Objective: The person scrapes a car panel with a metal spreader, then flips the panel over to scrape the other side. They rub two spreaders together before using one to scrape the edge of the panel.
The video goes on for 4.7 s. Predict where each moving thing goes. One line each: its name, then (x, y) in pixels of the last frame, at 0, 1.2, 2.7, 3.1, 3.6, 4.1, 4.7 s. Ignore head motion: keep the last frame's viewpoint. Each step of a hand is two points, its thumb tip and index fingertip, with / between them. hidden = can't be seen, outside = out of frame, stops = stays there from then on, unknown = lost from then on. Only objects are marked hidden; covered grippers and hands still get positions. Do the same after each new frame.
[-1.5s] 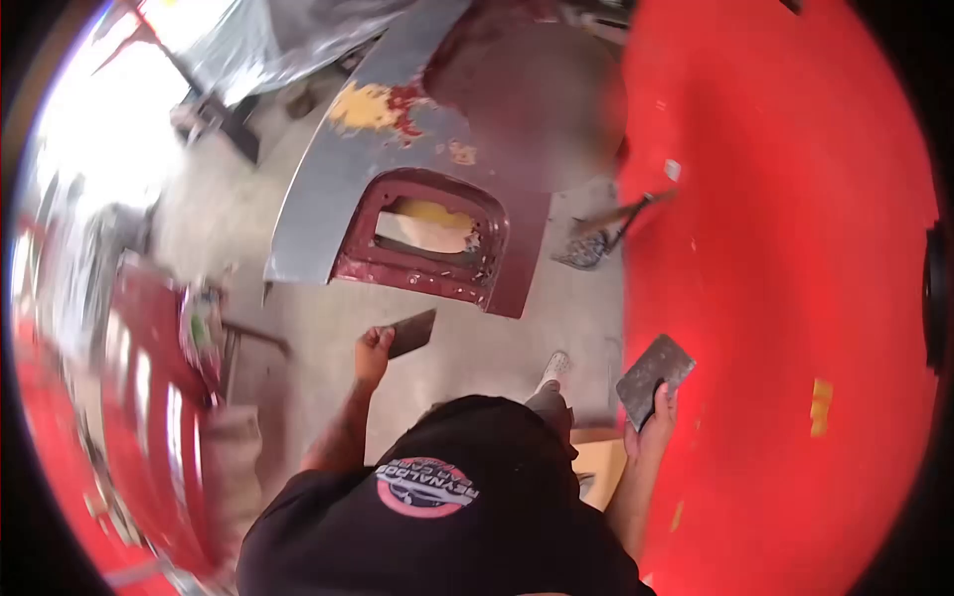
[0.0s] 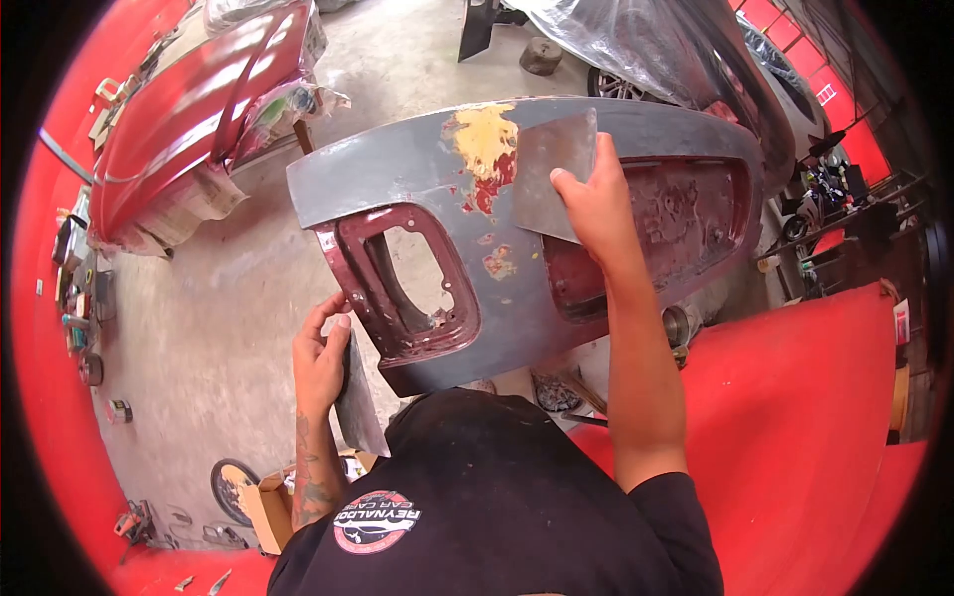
rectangular metal spreader: (553, 173) (563, 185) (574, 182) (566, 200) (575, 220) (539, 155) (542, 173)
right hand: (562, 170)/(580, 146) (562, 175)/(578, 143) (575, 178)/(592, 148) (570, 200)/(586, 166) (579, 218)/(590, 187) (547, 149)/(570, 123) (548, 161)/(562, 125)

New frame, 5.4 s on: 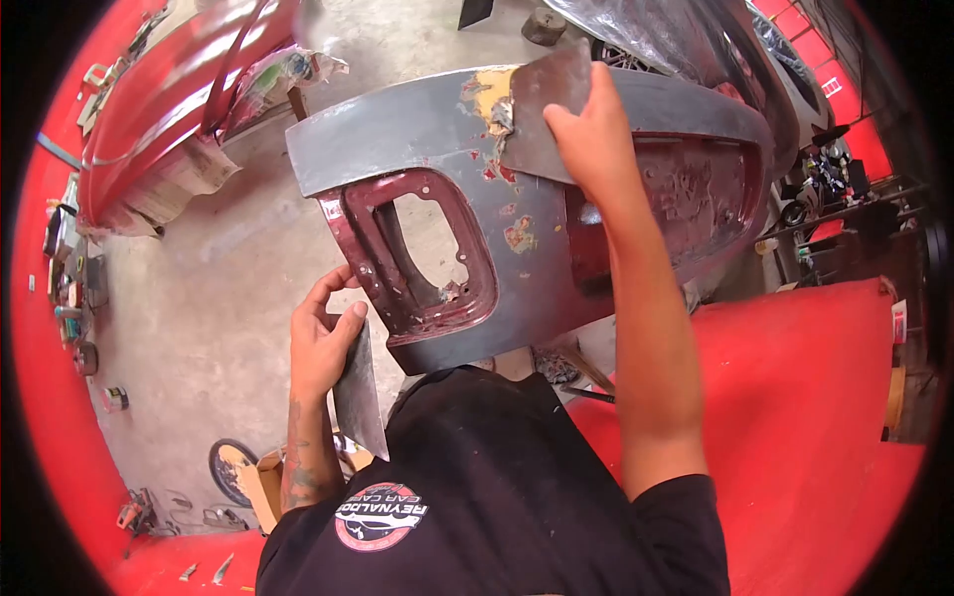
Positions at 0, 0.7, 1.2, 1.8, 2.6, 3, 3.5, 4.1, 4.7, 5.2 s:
rectangular metal spreader: (546, 113) (577, 177) (555, 136) (545, 179) (544, 172) (571, 203) (537, 163) (471, 137) (441, 133) (574, 141)
right hand: (562, 108)/(586, 78) (586, 164)/(601, 136) (572, 131)/(592, 104) (559, 172)/(579, 136) (558, 163)/(577, 130) (573, 196)/(594, 168) (545, 154)/(566, 122) (485, 135)/(513, 97) (460, 135)/(487, 89) (578, 133)/(592, 103)

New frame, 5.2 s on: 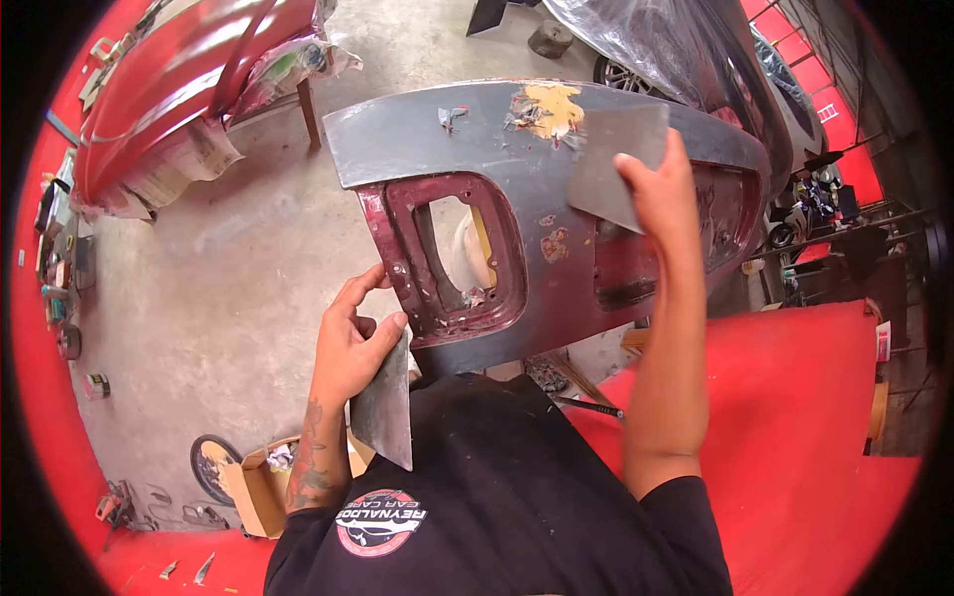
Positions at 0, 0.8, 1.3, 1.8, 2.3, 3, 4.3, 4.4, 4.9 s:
rectangular metal spreader: (616, 164) (622, 149) (617, 152) (603, 146) (628, 160) (621, 157) (590, 150) (621, 157) (587, 156)
right hand: (622, 157)/(634, 130) (626, 150)/(623, 119) (628, 148)/(621, 114) (608, 146)/(614, 110) (623, 153)/(618, 120) (620, 151)/(617, 115) (605, 149)/(608, 114) (623, 156)/(624, 124) (601, 149)/(610, 117)

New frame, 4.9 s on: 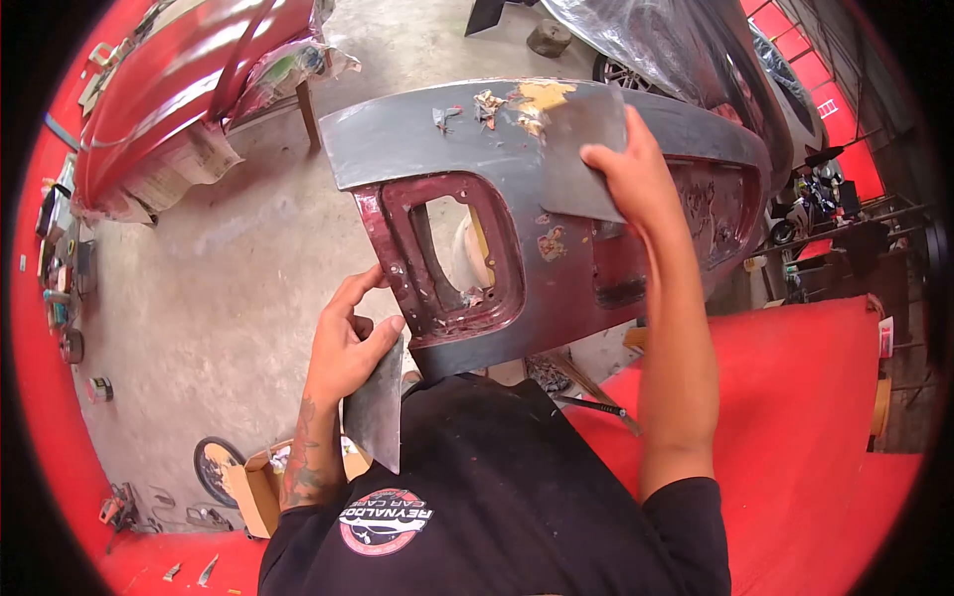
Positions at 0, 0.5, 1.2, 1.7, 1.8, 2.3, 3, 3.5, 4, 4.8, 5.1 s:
rectangular metal spreader: (583, 153) (607, 151) (584, 136) (607, 153) (595, 140) (605, 161) (551, 143) (614, 119) (636, 134) (602, 126) (592, 124)
right hand: (596, 146)/(606, 114) (610, 147)/(620, 116) (580, 121)/(592, 92) (614, 142)/(622, 114) (612, 140)/(618, 109) (602, 151)/(609, 112) (567, 136)/(588, 92) (625, 117)/(636, 91) (627, 120)/(636, 90) (612, 127)/(613, 100) (610, 124)/(610, 100)

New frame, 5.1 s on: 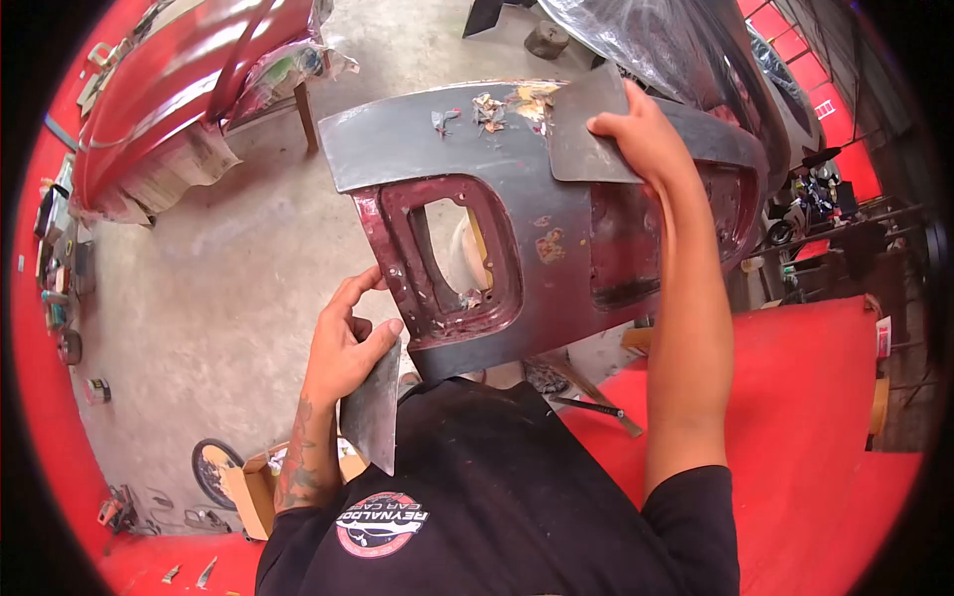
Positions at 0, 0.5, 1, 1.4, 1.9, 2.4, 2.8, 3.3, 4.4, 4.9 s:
rectangular metal spreader: (590, 127) (625, 136) (582, 119) (584, 118) (626, 128) (616, 120) (578, 113) (635, 121) (627, 102) (581, 84)
right hand: (608, 126)/(608, 103) (618, 129)/(618, 101) (594, 114)/(603, 87) (591, 115)/(600, 83) (628, 120)/(628, 93) (612, 110)/(610, 85) (586, 108)/(582, 80) (641, 113)/(639, 91) (613, 87)/(609, 67) (588, 73)/(596, 56)

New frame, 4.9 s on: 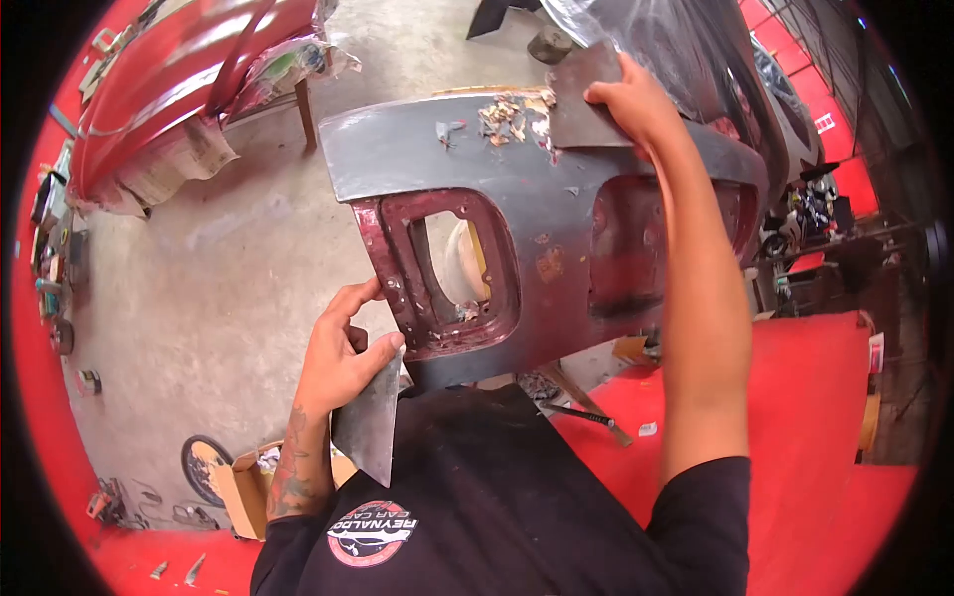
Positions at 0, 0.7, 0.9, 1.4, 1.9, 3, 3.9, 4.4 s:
rectangular metal spreader: (589, 98) (580, 94) (623, 120) (580, 95) (575, 100) (624, 131) (596, 139) (595, 140)
right hand: (598, 89)/(606, 70) (590, 92)/(597, 74) (614, 103)/(609, 80) (586, 89)/(594, 68) (574, 92)/(575, 65) (619, 123)/(610, 93) (608, 141)/(612, 99) (592, 129)/(603, 95)

